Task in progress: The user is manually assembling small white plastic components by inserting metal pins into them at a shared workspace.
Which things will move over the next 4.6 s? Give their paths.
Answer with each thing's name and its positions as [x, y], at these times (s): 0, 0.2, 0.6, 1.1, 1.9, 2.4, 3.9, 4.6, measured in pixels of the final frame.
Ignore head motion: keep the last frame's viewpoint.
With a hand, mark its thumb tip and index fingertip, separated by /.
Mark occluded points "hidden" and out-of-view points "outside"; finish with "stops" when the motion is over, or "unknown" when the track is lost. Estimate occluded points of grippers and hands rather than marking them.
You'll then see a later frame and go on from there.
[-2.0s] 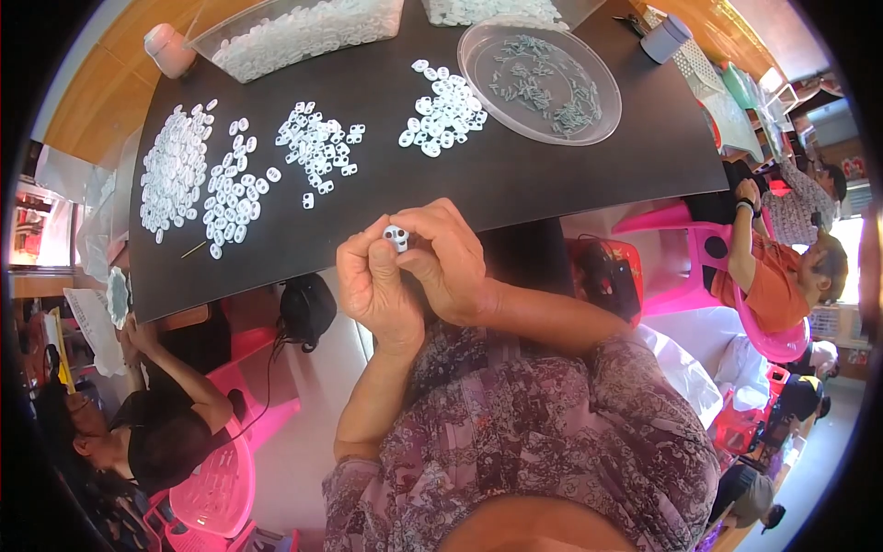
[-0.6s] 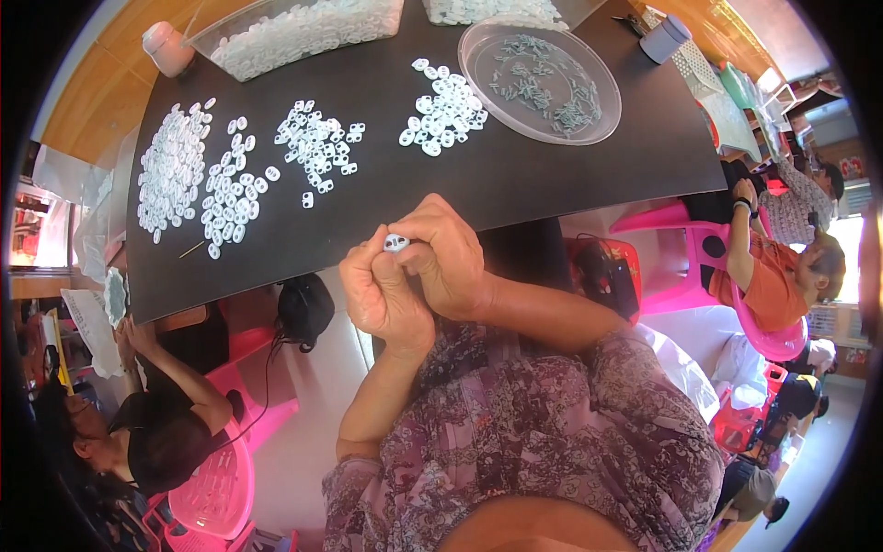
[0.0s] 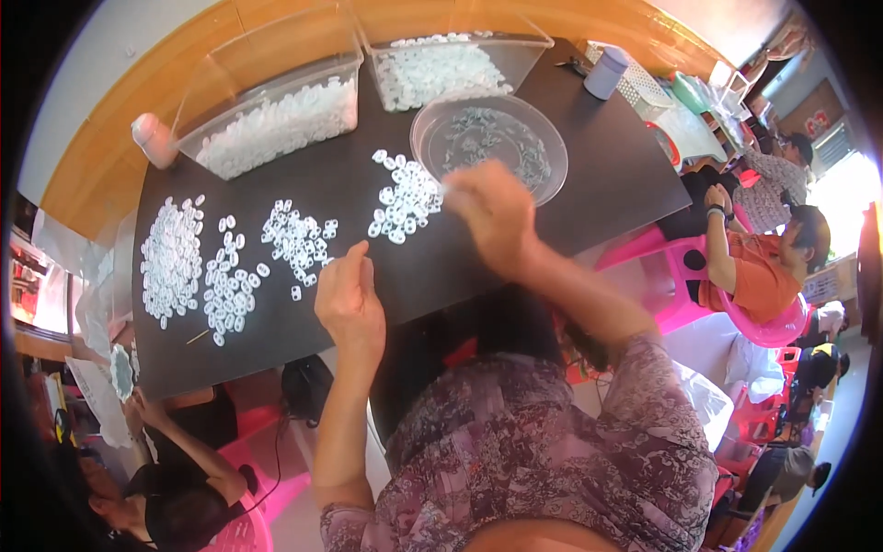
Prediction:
white plastic pinned assembly: [443, 189] [479, 58] hidden hidden hidden hidden hidden hidden
small white plastic piece: hidden hidden hidden [351, 168] [388, 250] [449, 26] hidden hidden
white two-hole plastic piece: hidden hidden hidden hidden hidden hidden [379, 225] [388, 278]
left hand: [366, 259]/[361, 244] [362, 236]/[369, 218] [370, 159]/[380, 144] [346, 164]/[353, 161] [378, 246]/[372, 227] [352, 237]/[353, 223] [373, 224]/[374, 226] [382, 276]/[381, 269]
right hand: [452, 196]/[451, 183] [481, 65]/[479, 53] [444, 9]/[440, 10] [436, 95]/[433, 87] [397, 254]/[391, 237] [455, 33]/[460, 25] [391, 229]/[390, 226] [407, 275]/[398, 268]

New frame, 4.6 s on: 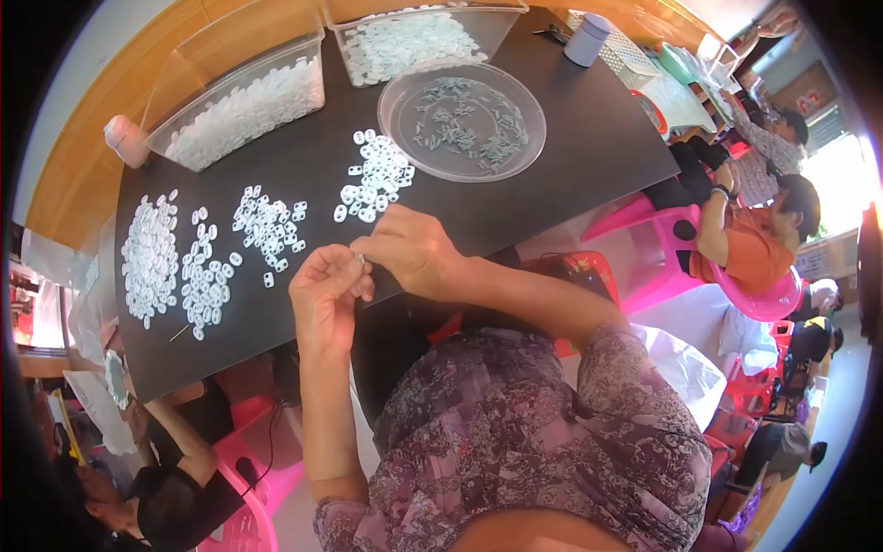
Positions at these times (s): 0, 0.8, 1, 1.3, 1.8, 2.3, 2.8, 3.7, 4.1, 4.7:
white two-hole plastic piece: [360, 258] [371, 263] [369, 260] [368, 262] [370, 262] [364, 259] [358, 267] [357, 279] [354, 279] [345, 281]
small grey metal pin: hidden hidden hidden hidden hidden hidden [369, 268] [366, 278] [362, 278] [353, 279]
left hand: [354, 256]/[353, 249] [367, 259]/[368, 260] [366, 258]/[367, 257] [364, 258]/[367, 258] [365, 258]/[368, 258] [360, 258]/[360, 257] [359, 269]/[360, 262] [360, 279]/[362, 276] [357, 279]/[360, 279] [347, 283]/[348, 277]
right hand: [379, 254]/[370, 248] [460, 148]/[467, 147] [462, 146]/[467, 146] [467, 148]/[468, 145] [464, 148]/[466, 148] [458, 143]/[460, 142] [379, 267]/[376, 258] [373, 275]/[371, 268] [366, 275]/[366, 266] [362, 276]/[358, 268]

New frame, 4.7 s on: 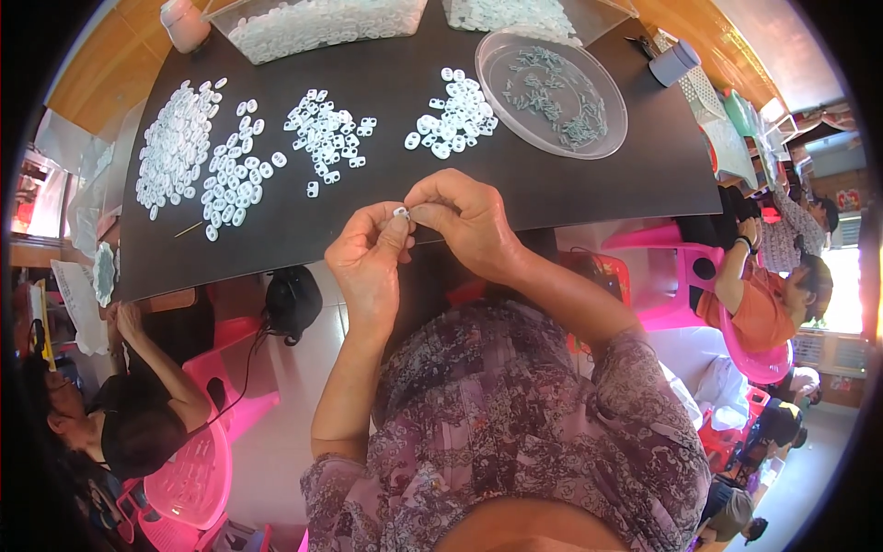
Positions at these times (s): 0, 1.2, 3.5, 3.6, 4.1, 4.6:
white two-hole plastic piece: [400, 213] [387, 197] [388, 211] [386, 211] [387, 208] [391, 204]
small grey metal pin: [408, 213] [398, 194] [399, 213] [399, 213] hidden hidden
white oval plastic cap: [413, 141] hidden [396, 199] stops
left hand: [402, 214]/[404, 209] [386, 199]/[389, 193] [391, 214]/[390, 201] [390, 211]/[386, 198] [391, 209]/[385, 191] [386, 204]/[381, 186]
right hand: [418, 212]/[416, 203] [426, 140]/[409, 140] [410, 195]/[397, 190] [408, 197]/[399, 192] [406, 196]/[399, 197] [406, 215]/[395, 196]

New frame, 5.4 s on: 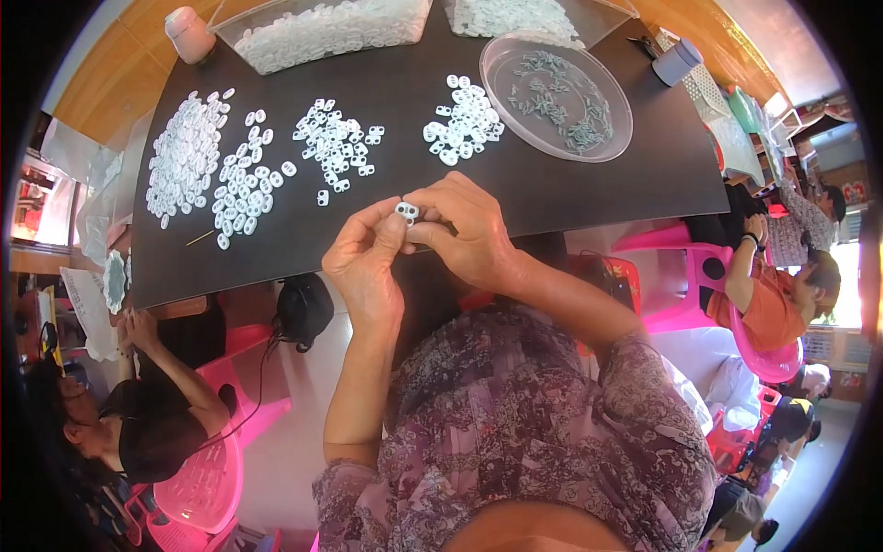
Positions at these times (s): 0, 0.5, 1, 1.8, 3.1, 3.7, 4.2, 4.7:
white two-hole plastic piece: [406, 217] [405, 223] [400, 230] [403, 235] [392, 235] [392, 242] [392, 239] [468, 171]
white oval plastic cap: [407, 211] [403, 217] [397, 222] [399, 227] [388, 230] [391, 236] [392, 238] [468, 170]
left hand: [397, 216]/[395, 202] [398, 224]/[391, 205] [390, 230]/[385, 211] [397, 236]/[388, 216] [378, 239]/[376, 222] [375, 245]/[376, 229] [376, 244]/[379, 237] [501, 315]/[526, 293]
right hand: [417, 226]/[417, 205] [413, 233]/[405, 206] [412, 235]/[401, 205] [414, 230]/[403, 215] [403, 239]/[394, 217] [399, 243]/[395, 222] [397, 240]/[393, 226] [478, 171]/[475, 160]

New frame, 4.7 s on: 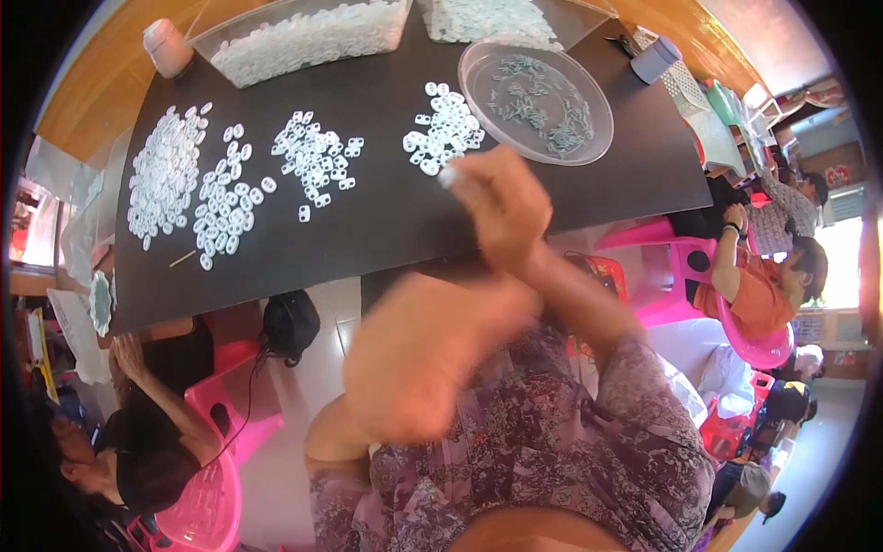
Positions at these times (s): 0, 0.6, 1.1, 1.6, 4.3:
left hand: [489, 326]/[513, 301] [442, 318]/[476, 308] [404, 165]/[412, 153] [392, 165]/[396, 161] outside
right hand: [458, 177]/[454, 166] outside outside [437, 262]/[405, 253] [511, 105]/[503, 100]

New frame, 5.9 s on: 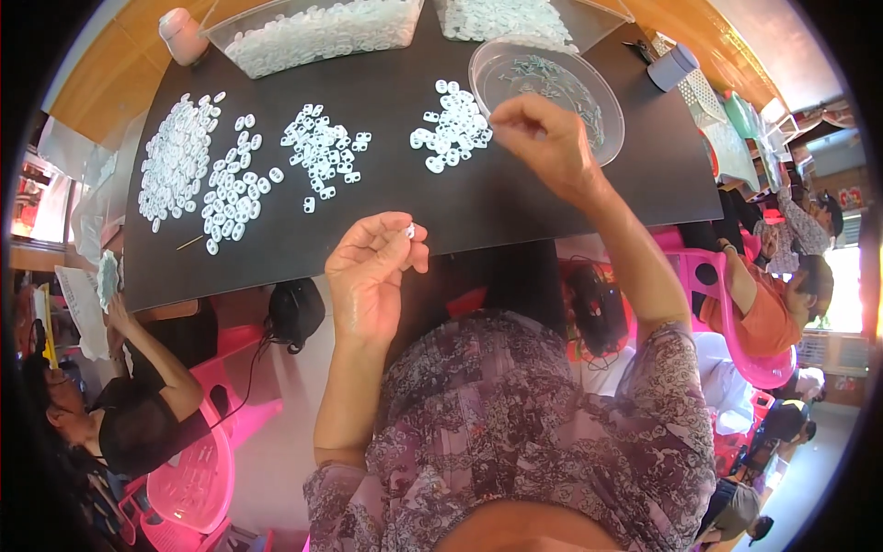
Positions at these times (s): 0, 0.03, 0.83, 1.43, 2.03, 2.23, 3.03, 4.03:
white two-hole plastic piece: [410, 230] [411, 230] [401, 240] [399, 244] [394, 245] [400, 247] [389, 232] [383, 220]
small grey metal pin: hidden hidden [411, 238] [409, 242] [402, 243] [406, 244] [399, 227] [393, 217]
white oval plastic cap: [435, 163] [435, 163] [435, 163] [435, 163] [435, 163] [435, 163] [435, 158] [408, 213]
left hand: [393, 227]/[405, 220] [394, 227]/[405, 219] [400, 239]/[401, 237] [402, 243]/[401, 239] [399, 245]/[399, 240] [403, 245]/[403, 242] [388, 231]/[390, 224] [383, 220]/[383, 215]
right hand: [510, 125]/[507, 116] [504, 136]/[500, 127] [421, 236]/[418, 219] [418, 238]/[415, 222] [410, 243]/[408, 232] [415, 244]/[414, 235] [441, 170]/[445, 164] [417, 214]/[407, 199]

